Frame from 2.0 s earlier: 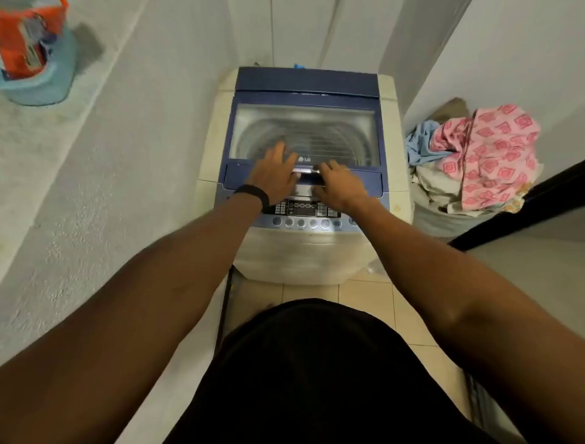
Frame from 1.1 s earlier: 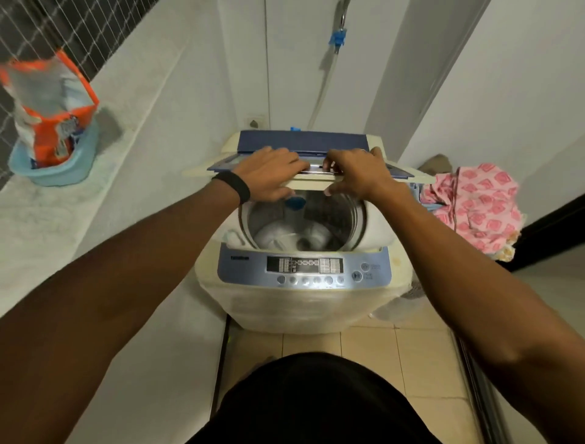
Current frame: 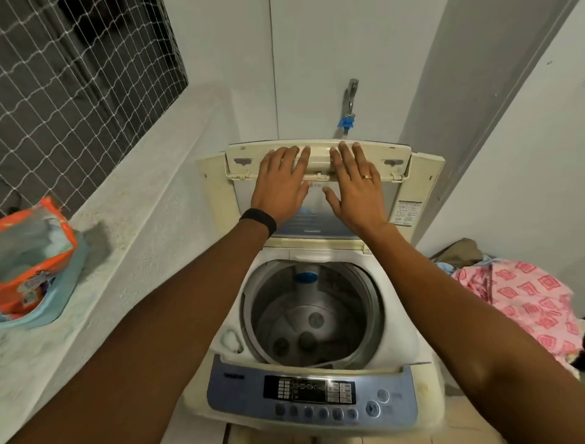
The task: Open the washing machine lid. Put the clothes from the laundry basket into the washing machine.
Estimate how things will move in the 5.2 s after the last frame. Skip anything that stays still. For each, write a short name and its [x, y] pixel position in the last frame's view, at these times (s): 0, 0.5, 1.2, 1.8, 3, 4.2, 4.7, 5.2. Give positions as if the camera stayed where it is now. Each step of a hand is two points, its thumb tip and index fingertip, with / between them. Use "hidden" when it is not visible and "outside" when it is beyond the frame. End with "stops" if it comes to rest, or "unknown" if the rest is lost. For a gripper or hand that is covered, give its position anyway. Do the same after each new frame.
washing machine lid: [317, 197] [317, 193] [299, 194] stops
pink patterned garment: [528, 300] [528, 300] [528, 300] [528, 300] [523, 267] [525, 250] [528, 246] [518, 248]
left hand: [307, 179]/[302, 148] [306, 179]/[304, 137] [352, 223]/[359, 180] [467, 282]/[478, 251] [543, 229]/[539, 232] [580, 176]/[580, 165] [584, 186]/[556, 183] [574, 175]/[564, 182]
right hand: [327, 186]/[339, 150] [328, 179]/[337, 134] [365, 225]/[385, 185] [498, 287]/[518, 261] outside outside outside outside

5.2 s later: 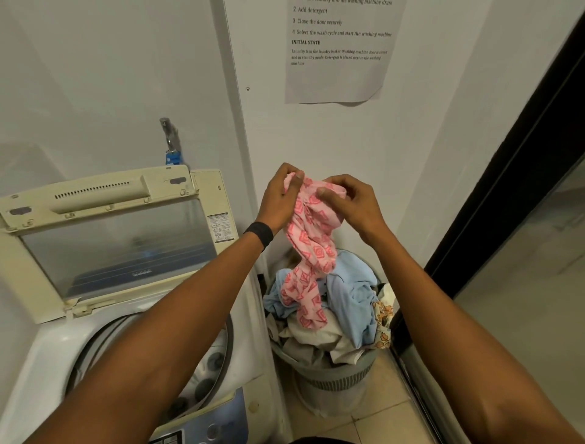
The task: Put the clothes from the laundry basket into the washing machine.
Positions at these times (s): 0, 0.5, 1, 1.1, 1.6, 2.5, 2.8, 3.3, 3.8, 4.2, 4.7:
pink patterned garment: [311, 240] [314, 240] [299, 226] [314, 221] [325, 232] [326, 176] [307, 201] [309, 201] [267, 191] [185, 258] [171, 318]
left hand: [301, 173]/[301, 179] [330, 184]/[309, 175] [308, 139]/[296, 128] [295, 148]/[282, 138] [326, 185]/[317, 172] [312, 165]/[301, 150] [308, 161]/[299, 157] [287, 163]/[278, 165] [256, 194]/[246, 186] [153, 266]/[140, 263] [117, 313]/[114, 312]
right hand: [321, 190]/[324, 187] [325, 170]/[323, 182] [301, 244]/[301, 235] [313, 229]/[316, 214] [321, 178]/[324, 164] [338, 154]/[326, 156] [326, 172]/[323, 163] [336, 213]/[335, 203] [271, 185]/[273, 173] [169, 247]/[159, 244] [128, 302]/[131, 301]

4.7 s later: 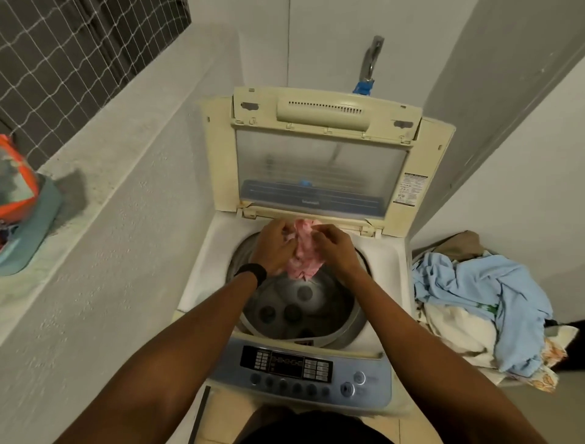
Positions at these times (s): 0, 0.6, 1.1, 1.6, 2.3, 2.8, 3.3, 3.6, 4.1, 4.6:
pink patterned garment: [304, 249] [298, 309] stops
light blue printed T-shirt: [494, 295] [494, 295] [494, 295] [504, 284] [555, 288] [544, 275] [535, 276] [573, 264] [579, 281] outside
left hand: [296, 236]/[293, 233] [330, 248]/[333, 249] [439, 263]/[441, 265] [462, 261]/[456, 266] [523, 228]/[503, 226] [490, 209]/[474, 207] [579, 216]/[570, 194] [515, 254]/[512, 241] [552, 215]/[525, 206] [525, 257]/[530, 235]
right hand: [315, 232]/[312, 231] [342, 251]/[337, 248] [477, 282]/[468, 274] [501, 296]/[503, 282] outside outside [534, 228]/[534, 220] outside outside outside

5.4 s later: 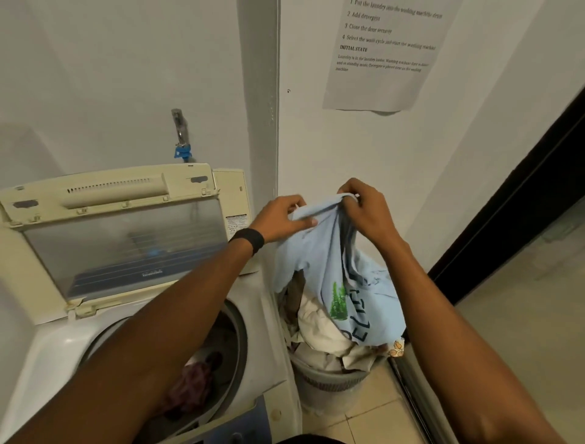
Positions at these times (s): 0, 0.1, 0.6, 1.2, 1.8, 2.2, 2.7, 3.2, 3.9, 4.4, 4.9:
light blue printed T-shirt: [338, 265] [345, 260] [341, 273] [345, 278] [353, 274] [346, 264] [350, 278] [349, 249] [330, 274] [342, 260] [340, 268]
left hand: [316, 221]/[302, 218] [306, 231]/[291, 232] [307, 227]/[300, 221] [324, 200]/[328, 213] [339, 196]/[335, 206] [305, 190]/[310, 200] [318, 187]/[314, 202] [314, 190]/[300, 205] [296, 183]/[299, 183] [318, 199]/[321, 194] [294, 187]/[295, 203]
right hand: [348, 199]/[340, 199] [367, 196]/[357, 194] [337, 214]/[337, 213] [325, 210]/[332, 208] [335, 198]/[336, 207] [368, 211]/[365, 218] [326, 222]/[336, 218] [374, 172]/[374, 169] [328, 271]/[326, 249] [336, 180]/[345, 173] [338, 221]/[348, 228]

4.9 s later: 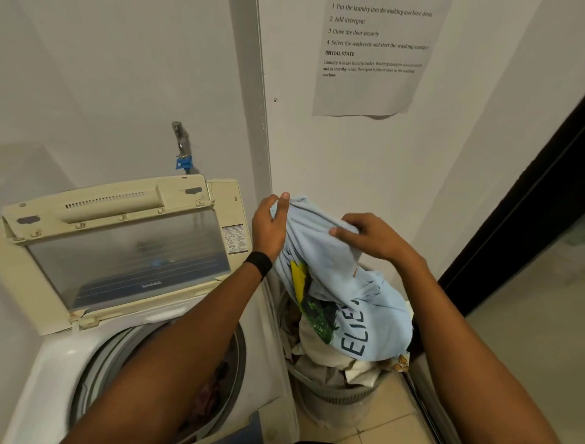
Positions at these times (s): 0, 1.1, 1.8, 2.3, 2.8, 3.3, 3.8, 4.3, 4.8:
light blue printed T-shirt: [334, 279] [343, 285] [337, 272] [334, 229] [334, 257] [339, 213] [315, 226] [279, 218] [170, 303]
left hand: [286, 196]/[286, 213] [329, 203]/[329, 192] [326, 183]/[321, 180] [278, 197]/[275, 184] [316, 187]/[309, 201] [303, 194]/[302, 192] [299, 177]/[303, 189] [253, 211]/[258, 221] [118, 312]/[121, 299]
right hand: [331, 230]/[342, 237] [327, 205]/[315, 192] [335, 210]/[327, 198] [347, 237]/[345, 216] [329, 242]/[331, 198] [353, 184]/[352, 173] [315, 255]/[324, 216] [277, 221]/[275, 204] [141, 310]/[151, 298]

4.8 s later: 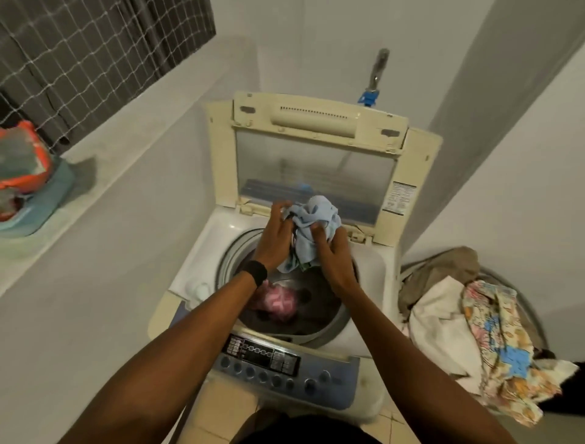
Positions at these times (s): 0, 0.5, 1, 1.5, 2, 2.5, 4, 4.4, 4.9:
light blue printed T-shirt: [309, 227] [280, 299] [280, 299] [280, 299] [280, 299] hidden hidden hidden hidden
floral print cloth: [503, 343] [503, 343] [503, 343] [493, 336] [521, 335] [528, 317] [529, 328] [535, 325] [528, 310]
left hand: [287, 217]/[293, 208] [289, 247]/[297, 233] [392, 268]/[400, 263] [482, 299]/[486, 296] [539, 272]/[525, 272] [533, 243]/[524, 249] [551, 217]/[542, 233] [560, 211]/[547, 227] [542, 202]/[532, 210]
right hand: [313, 226]/[318, 220] [293, 268]/[299, 255] [407, 283]/[410, 276] [502, 316]/[525, 301] [566, 281]/[542, 278] [575, 269]/outside [562, 242]/[561, 254] [575, 248]/[569, 257] outside

